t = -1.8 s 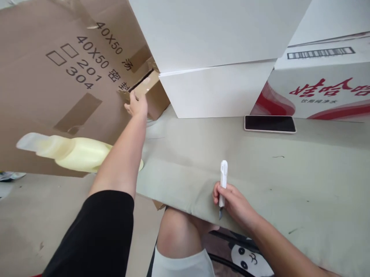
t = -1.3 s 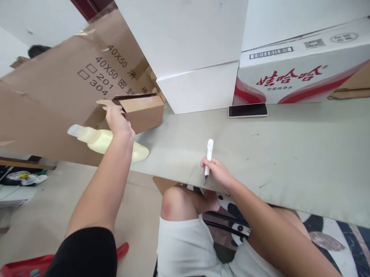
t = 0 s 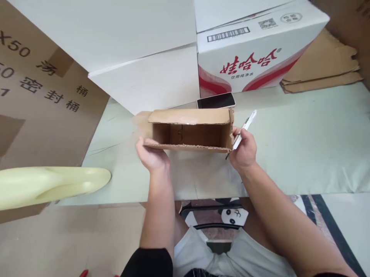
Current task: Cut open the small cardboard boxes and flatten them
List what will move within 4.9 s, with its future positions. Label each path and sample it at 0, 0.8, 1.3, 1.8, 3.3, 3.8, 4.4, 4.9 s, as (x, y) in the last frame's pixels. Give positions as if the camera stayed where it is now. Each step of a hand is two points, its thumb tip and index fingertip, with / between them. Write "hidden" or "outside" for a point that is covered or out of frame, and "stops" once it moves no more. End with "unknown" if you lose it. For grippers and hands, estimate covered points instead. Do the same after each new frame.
white utility knife: (243, 132) (254, 166) (275, 148) (281, 143) (250, 135) (258, 166) (251, 157) (303, 179)
small brown cardboard box: (188, 131) (200, 166) (215, 159) (222, 149) (191, 125) (211, 132) (215, 142) (223, 156)
left hand: (135, 139)/(154, 146) (152, 148)/(167, 141) (164, 151)/(179, 149) (173, 157)/(166, 133) unknown
right hand: (240, 126)/(231, 137) (225, 167)/(239, 158) (249, 145)/(270, 138) (259, 123)/(266, 129) (233, 129)/(238, 133) (224, 164)/(232, 149) (225, 150)/(232, 145) (269, 148)/(258, 147)

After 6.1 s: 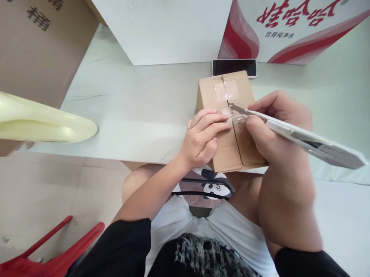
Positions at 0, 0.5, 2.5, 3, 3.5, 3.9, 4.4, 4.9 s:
white utility knife: (301, 138) (295, 134) (338, 126) (298, 135) (289, 136) (282, 141) (273, 141) (297, 148)
small brown cardboard box: (231, 123) (228, 122) (246, 144) (246, 144) (244, 144) (243, 144) stops
left hand: (216, 138)/(229, 129) (215, 138)/(230, 130) (229, 167)/(245, 153) (224, 138)/(233, 115) (223, 138)/(232, 117) (222, 139)/(232, 117) stops
right hand: (250, 118)/(249, 119) (243, 121)/(241, 118) (291, 115)/(291, 111) (248, 116)/(248, 107) (247, 118)/(245, 107) (246, 122)/(242, 111) (242, 122)/(238, 111) (248, 127)/(242, 121)

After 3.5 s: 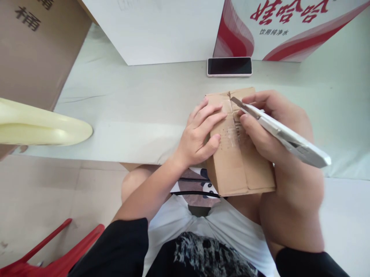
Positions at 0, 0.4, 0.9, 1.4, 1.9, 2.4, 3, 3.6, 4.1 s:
white utility knife: (283, 134) (276, 139) (267, 139) (291, 146) (311, 145) (280, 138) (277, 134) (275, 135) (282, 135)
right hand: (242, 117)/(239, 106) (240, 121)/(236, 110) (236, 122)/(233, 111) (242, 126)/(237, 120) (248, 131)/(245, 130) (240, 116)/(236, 106) (241, 117)/(243, 110) (240, 118)/(239, 111) (240, 119)/(241, 114)

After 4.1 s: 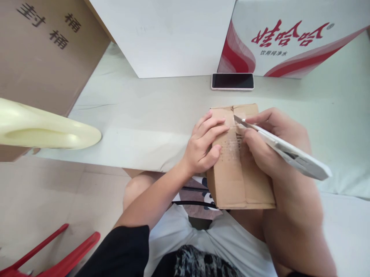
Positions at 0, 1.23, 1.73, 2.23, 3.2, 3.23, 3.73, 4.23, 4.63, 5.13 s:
white utility knife: (284, 149) (307, 145) (283, 131) (264, 129) (292, 134) (294, 135) (255, 144) (241, 143) (265, 136) (284, 137)
small brown cardboard box: (240, 157) (237, 156) (205, 131) (207, 124) (223, 112) (223, 110) (216, 106) (209, 105) (219, 100) (216, 121)
left hand: (219, 148)/(228, 130) (212, 148)/(222, 128) (175, 114)/(187, 104) (182, 106)/(184, 120) (192, 130)/(179, 124) (191, 125)/(176, 124) (177, 110)/(168, 104) (175, 111)/(169, 117) (186, 123)/(181, 114) unknown
right hand: (244, 132)/(244, 127) (269, 121)/(284, 110) (264, 112)/(268, 108) (245, 118)/(250, 116) (270, 111)/(271, 116) (272, 111)/(272, 116) (226, 145)/(255, 131) (218, 137)/(246, 129) (246, 122)/(266, 123) (265, 118)/(277, 124)

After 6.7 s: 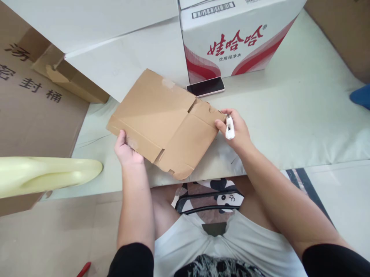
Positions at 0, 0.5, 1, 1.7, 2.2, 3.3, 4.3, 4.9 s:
white utility knife: (230, 127) (248, 135) outside (340, 78) (169, 132) (87, 131) (237, 173) (201, 143)
small brown cardboard box: (165, 125) (180, 120) (340, 86) (294, 50) stops
small brown cardboard box: (72, 78) (72, 78) (72, 78) (72, 78) (72, 78) (26, 155) (130, 160) (163, 138)
left hand: (123, 127)/(125, 124) (136, 124)/(140, 119) (140, 129)/(149, 128) (147, 125)/(156, 125) (142, 132)/(147, 136) outside (133, 131)/(125, 125) (118, 118)/(145, 118)
right hand: (212, 122)/(219, 114) (214, 126)/(217, 125) outside (294, 77)/(311, 67) (162, 128)/(165, 121) (90, 132)/(77, 132) (205, 167)/(220, 149) (200, 147)/(190, 144)

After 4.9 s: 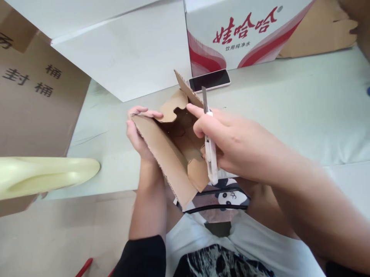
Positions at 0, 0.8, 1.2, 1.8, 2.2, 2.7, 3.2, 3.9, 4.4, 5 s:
white utility knife: (210, 142) (212, 159) (210, 157) (220, 154) (209, 159) (211, 160) (211, 160) (210, 160) (243, 151) (222, 128)
small brown cardboard box: (176, 142) (176, 144) (184, 139) (187, 139) (185, 139) (184, 140) (184, 140) (184, 140) (187, 140) (180, 139)
left hand: (114, 114)/(145, 114) (133, 118)/(149, 108) (161, 124)/(155, 104) (167, 127)/(168, 110) (168, 127)/(173, 118) (166, 127)/(173, 117) (167, 126)/(173, 119) (168, 126)/(175, 120) (166, 127)/(174, 120) (150, 125)/(156, 118)
right hand: (208, 147)/(198, 144) (192, 167)/(204, 147) (194, 173)/(201, 153) (196, 166)/(210, 140) (192, 164)/(202, 148) (195, 163)/(204, 149) (193, 163)/(204, 149) (194, 161)/(203, 150) (206, 155)/(218, 135) (204, 130)/(217, 124)

